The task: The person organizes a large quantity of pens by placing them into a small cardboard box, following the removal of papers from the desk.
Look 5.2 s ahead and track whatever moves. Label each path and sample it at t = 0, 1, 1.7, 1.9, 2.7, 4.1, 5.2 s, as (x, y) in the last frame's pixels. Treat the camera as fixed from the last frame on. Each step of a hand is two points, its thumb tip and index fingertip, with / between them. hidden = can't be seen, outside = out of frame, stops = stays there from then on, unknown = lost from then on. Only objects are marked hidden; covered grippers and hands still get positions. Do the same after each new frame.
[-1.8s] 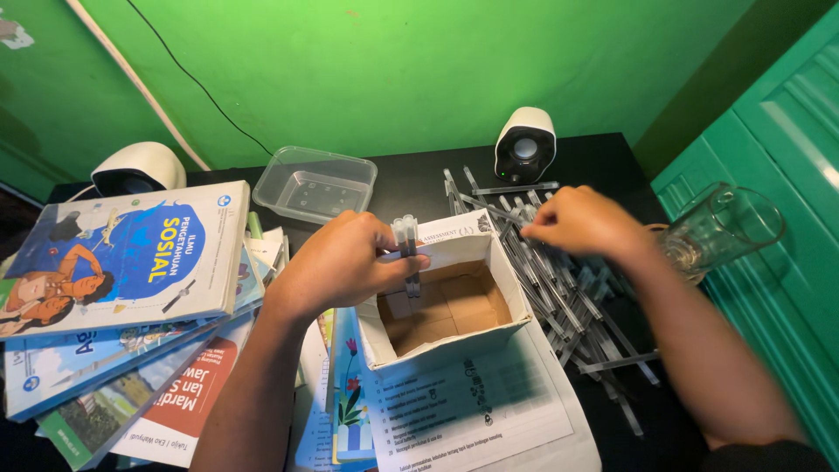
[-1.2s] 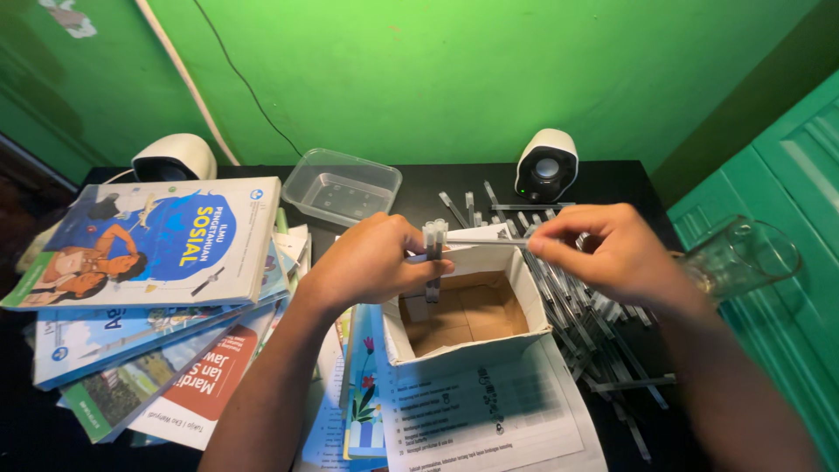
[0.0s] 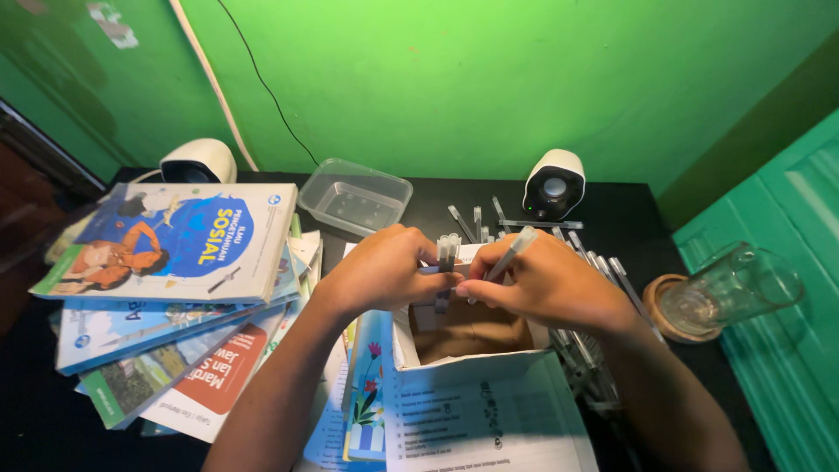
bunch of clear gel pens: (446, 266) (450, 262) (453, 254) (455, 257) (462, 260) (456, 275) (452, 273)
clear gel pen: (501, 265) (474, 261) hidden hidden hidden hidden hidden
right hand: (460, 294)/(470, 289) (470, 263)/(458, 243) (480, 264)/(473, 247) (481, 266)/(475, 247) (489, 273)/(481, 249) (571, 278)/(580, 280) (482, 283)/(478, 272)

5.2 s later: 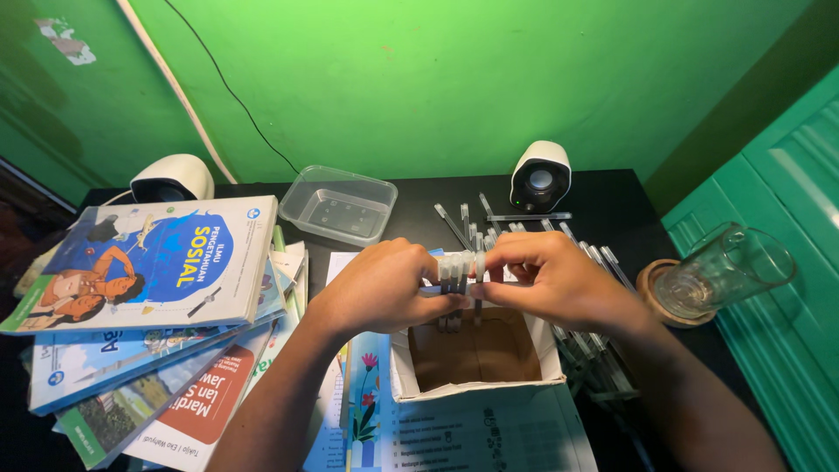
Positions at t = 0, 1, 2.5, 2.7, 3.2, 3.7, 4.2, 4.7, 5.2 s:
left hand: (461, 305)/(421, 303) (468, 303)/(427, 295) (466, 305)/(446, 297) (464, 302)/(438, 297) (462, 302)/(436, 294) (463, 305)/(440, 294) stops
right hand: (483, 292)/(478, 281) (476, 294)/(469, 282) (516, 294)/(514, 258) (559, 256)/(563, 258) (563, 296)/(579, 292) (554, 292)/(573, 290) (541, 271)/(558, 279) (541, 281)/(557, 282) (586, 232)/(588, 236)

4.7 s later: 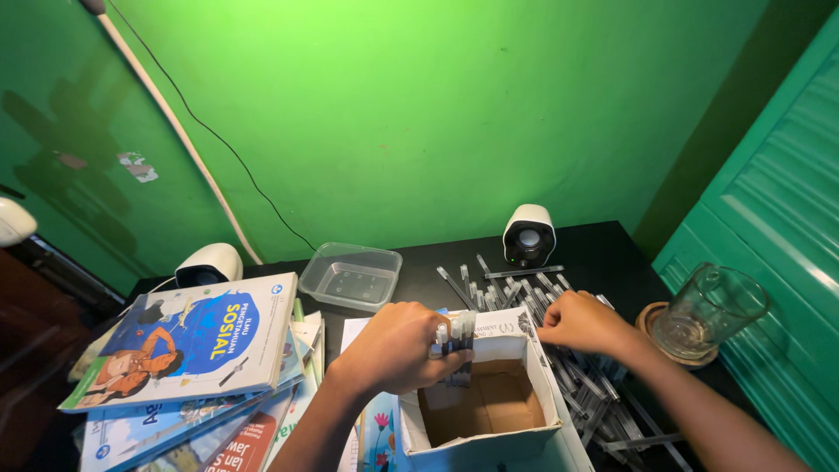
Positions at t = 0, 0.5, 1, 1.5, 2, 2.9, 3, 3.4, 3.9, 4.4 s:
clear gel pen: hidden (569, 293) (491, 321) (479, 335) hidden hidden hidden hidden hidden hidden
left hand: (463, 359)/(441, 353) (464, 356)/(443, 350) (462, 359)/(445, 352) (464, 363)/(448, 356) (473, 372)/(446, 356) (478, 366)/(452, 342) (481, 363)/(448, 338) (482, 354)/(451, 339) (483, 359)/(456, 345) (485, 362)/(472, 345)
right hand: (540, 336)/(555, 336) (568, 286)/(571, 289) (494, 336)/(499, 332) (484, 355)/(493, 339) (482, 361)/(481, 342) (483, 355)/(469, 323) (483, 354)/(470, 321) (505, 357)/(490, 307) (563, 342)/(564, 328) (557, 358)/(573, 350)

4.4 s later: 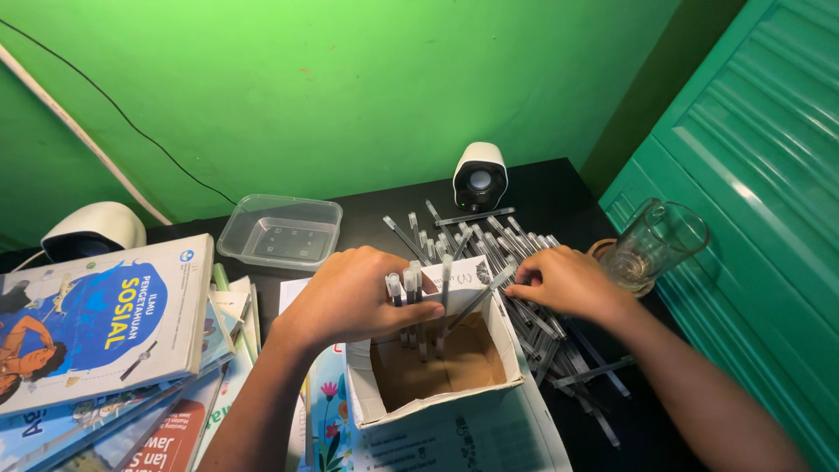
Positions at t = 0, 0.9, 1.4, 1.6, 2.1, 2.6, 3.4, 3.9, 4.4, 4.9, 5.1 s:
clear gel pen: hidden (611, 223) (460, 283) (454, 289) (459, 313) (459, 313) hidden hidden hidden hidden hidden
clear gel pen: hidden hidden hidden hidden hidden hidden (466, 288) (455, 309) (458, 314) (458, 314) hidden
right hand: (509, 296)/(524, 286) (618, 227)/(607, 219) (465, 298)/(465, 281) (460, 303)/(460, 283) (530, 230)/(526, 232) (528, 281)/(539, 279) (475, 289)/(471, 273) (475, 302)/(463, 252) (517, 261)/(533, 255) (523, 270)/(534, 268) (531, 254)/(538, 248)

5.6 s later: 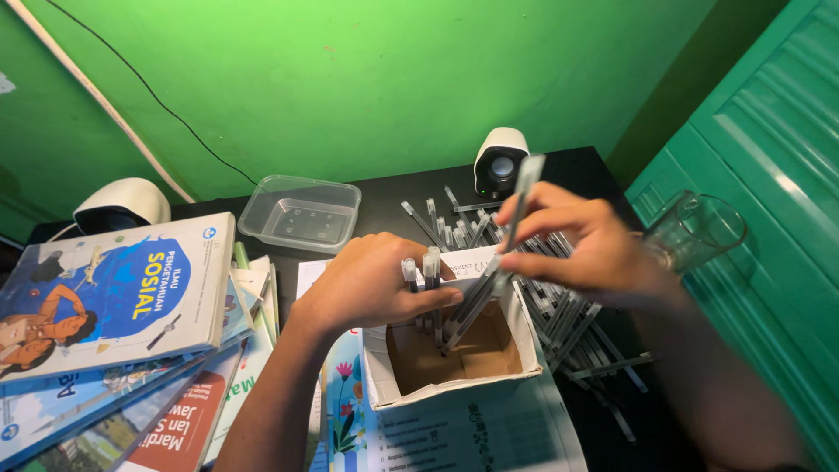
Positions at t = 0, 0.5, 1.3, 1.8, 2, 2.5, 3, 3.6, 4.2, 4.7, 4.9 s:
clear gel pen: (513, 229) (471, 281) (471, 299) hidden hidden hidden hidden hidden hidden hidden hidden
clear gel pen: hidden hidden hidden hidden hidden hidden (592, 225) (536, 240) (472, 302) hidden hidden
right hand: (514, 275)/(509, 256) (471, 287)/(468, 269) (533, 272)/(546, 272) (528, 273)/(545, 273) (530, 274)/(544, 274) (530, 276)/(547, 275) (580, 233)/(574, 229) (516, 260)/(502, 256) (509, 253)/(493, 245) (538, 261)/(545, 256) (540, 267)/(549, 263)

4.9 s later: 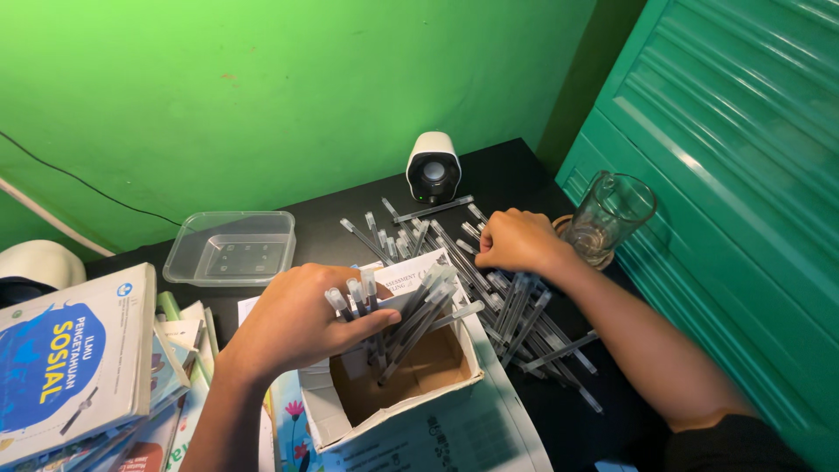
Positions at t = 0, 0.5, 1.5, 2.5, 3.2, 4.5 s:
clear gel pen: hidden (503, 214) (411, 323) hidden hidden hidden
clear gel pen: hidden hidden hidden hidden (468, 243) (413, 321)
right hand: (484, 262)/(492, 256) (522, 200)/(519, 193) (452, 277)/(437, 248) (471, 270)/(486, 265) (476, 252)/(485, 249) (456, 290)/(449, 286)

